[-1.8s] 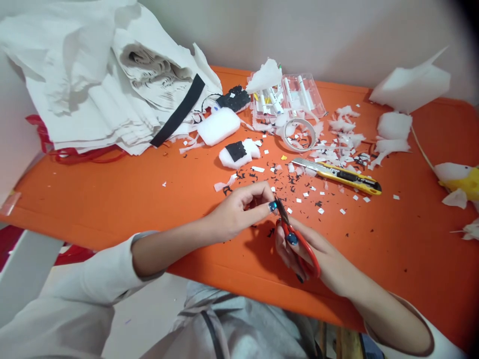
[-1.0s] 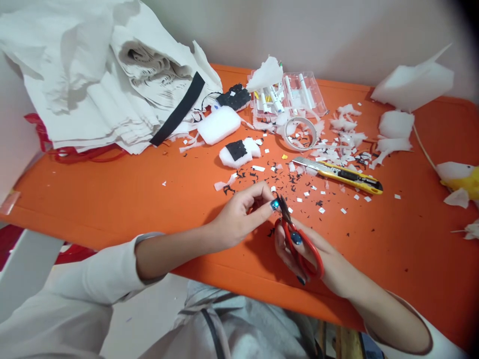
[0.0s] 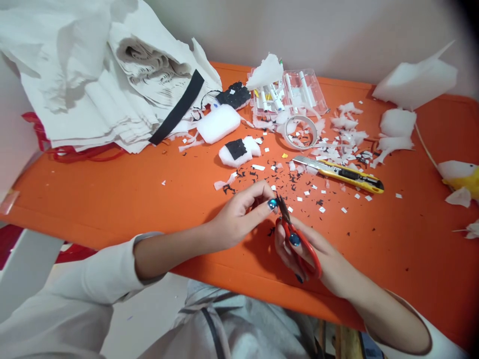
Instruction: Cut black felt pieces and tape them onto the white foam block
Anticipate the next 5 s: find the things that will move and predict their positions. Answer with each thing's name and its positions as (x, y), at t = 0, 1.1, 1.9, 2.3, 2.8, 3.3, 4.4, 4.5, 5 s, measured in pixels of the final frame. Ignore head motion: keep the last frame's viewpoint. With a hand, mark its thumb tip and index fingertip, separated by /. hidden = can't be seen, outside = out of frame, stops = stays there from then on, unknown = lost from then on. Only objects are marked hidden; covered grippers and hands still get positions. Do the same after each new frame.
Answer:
red-handled scissors: (294, 235) (293, 232) (313, 212) (315, 211) (303, 225) (298, 236) (301, 240) stops
scalloped black felt piece: (276, 201) (276, 203) (286, 221) (287, 218) (279, 205) stops
left hand: (278, 202)/(271, 212) (278, 204)/(269, 212) (277, 224)/(275, 229) (280, 221)/(277, 224) (282, 205)/(273, 213) (282, 209)/(270, 216) (283, 211)/(263, 217) stops
right hand: (286, 234)/(286, 248) (287, 230)/(286, 249) (288, 223)/(300, 220) (289, 218)/(298, 214) (294, 223)/(288, 234) (289, 234)/(289, 249) (291, 241)/(298, 253) (291, 240)/(297, 253) (298, 241)/(297, 253)

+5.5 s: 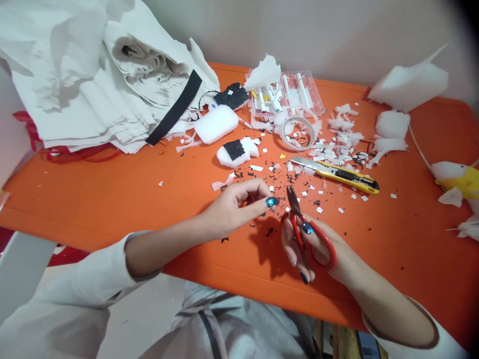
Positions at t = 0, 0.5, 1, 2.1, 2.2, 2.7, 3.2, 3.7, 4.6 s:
red-handled scissors: (302, 226) (298, 233) (296, 239) (303, 221) (307, 219) (322, 208) (334, 207) (386, 180) (404, 174)
scalloped black felt piece: (276, 201) (277, 204) (274, 208) (276, 204) (277, 203) (262, 207) (257, 208) stops
white foam block with black felt band: (237, 152) (237, 152) (237, 152) (237, 152) (237, 152) (237, 152) (237, 152) (232, 154) (257, 169)
left hand: (276, 202)/(266, 209) (275, 209)/(270, 214) (274, 210)/(264, 216) (283, 208)/(269, 214) (281, 206)/(272, 213) (255, 205)/(252, 209) (249, 201)/(243, 207) (232, 167)/(222, 139) (246, 180)/(263, 162)
right hand: (293, 223)/(289, 242) (288, 233)/(285, 244) (285, 237)/(289, 252) (293, 221)/(288, 237) (297, 217)/(289, 234) (315, 198)/(302, 214) (328, 192)/(312, 203) (364, 174)/(358, 166) (411, 184)/(400, 171)

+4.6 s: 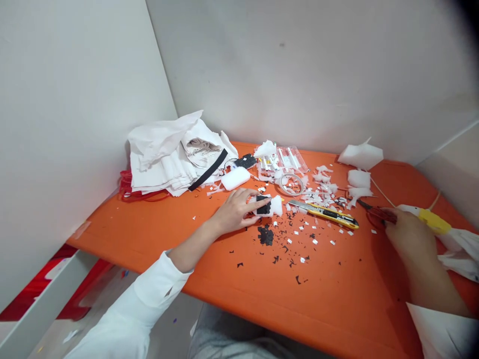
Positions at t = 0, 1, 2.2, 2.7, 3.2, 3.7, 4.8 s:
white foam block with black felt band: (266, 205) (270, 213) (275, 220) (272, 215) (262, 203) stops
small black felt strip: hidden hidden (285, 208) (291, 202) (288, 206) (276, 214) (322, 220)
left hand: (258, 214)/(269, 201) (266, 226)/(273, 204) (266, 231)/(278, 210) (264, 226)/(274, 206) (257, 216)/(267, 195) (270, 223)/(270, 227) (259, 214)/(257, 194)
right hand: (390, 222)/(379, 212) (285, 221)/(282, 220) (301, 210)/(296, 215) (299, 206)/(301, 208) (295, 209)/(297, 212) (284, 218)/(286, 221) (330, 219)/(327, 219)

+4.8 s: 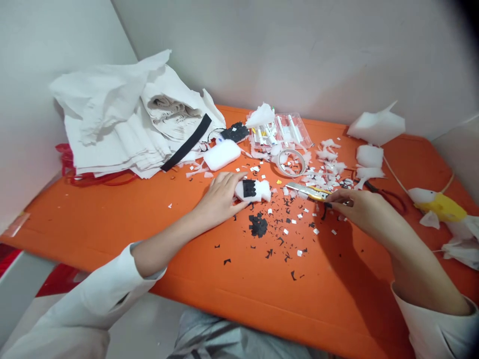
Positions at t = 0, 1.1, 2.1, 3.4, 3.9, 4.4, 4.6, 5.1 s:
small black felt strip: (326, 209) (311, 211) stops
roll of white tape: (290, 163) (288, 159) (302, 210) (298, 275) (331, 268) (334, 273) (324, 276) (320, 271)
left hand: (250, 201)/(248, 176) (245, 196)/(244, 172) (280, 203)/(282, 185) (282, 226)/(282, 226) (234, 171)/(236, 174) (238, 175)/(245, 169) (283, 225)/(283, 224) (284, 234)/(283, 235)
right hand: (332, 205)/(328, 204) (287, 174)/(287, 173) (316, 230)/(299, 228) (288, 245)/(278, 247) (292, 245)/(285, 249) (291, 244)/(283, 249) (289, 246)/(281, 250) (288, 244)/(277, 247)

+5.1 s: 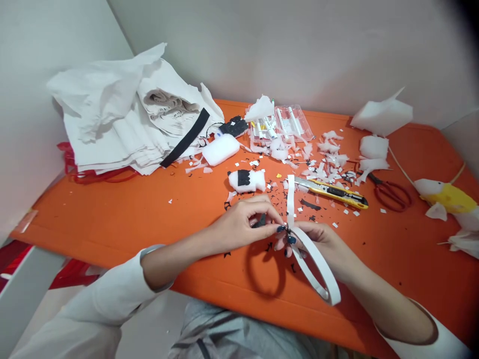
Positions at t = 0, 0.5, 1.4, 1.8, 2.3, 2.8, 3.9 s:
roll of white tape: (315, 263) (325, 258) (313, 268) (318, 266) (305, 268) (303, 267) (306, 265)
left hand: (281, 227)/(281, 229) (187, 146)/(183, 151) (267, 216)/(268, 218) (194, 150)/(196, 129) (273, 219)/(274, 219) (266, 215)/(271, 217) (188, 147)/(190, 148)
right hand: (286, 237)/(276, 240) (289, 234)/(280, 238) (283, 241)/(277, 250) (282, 243)/(274, 246) (279, 241)/(269, 241) (278, 242)/(269, 243) (281, 242)/(272, 243)

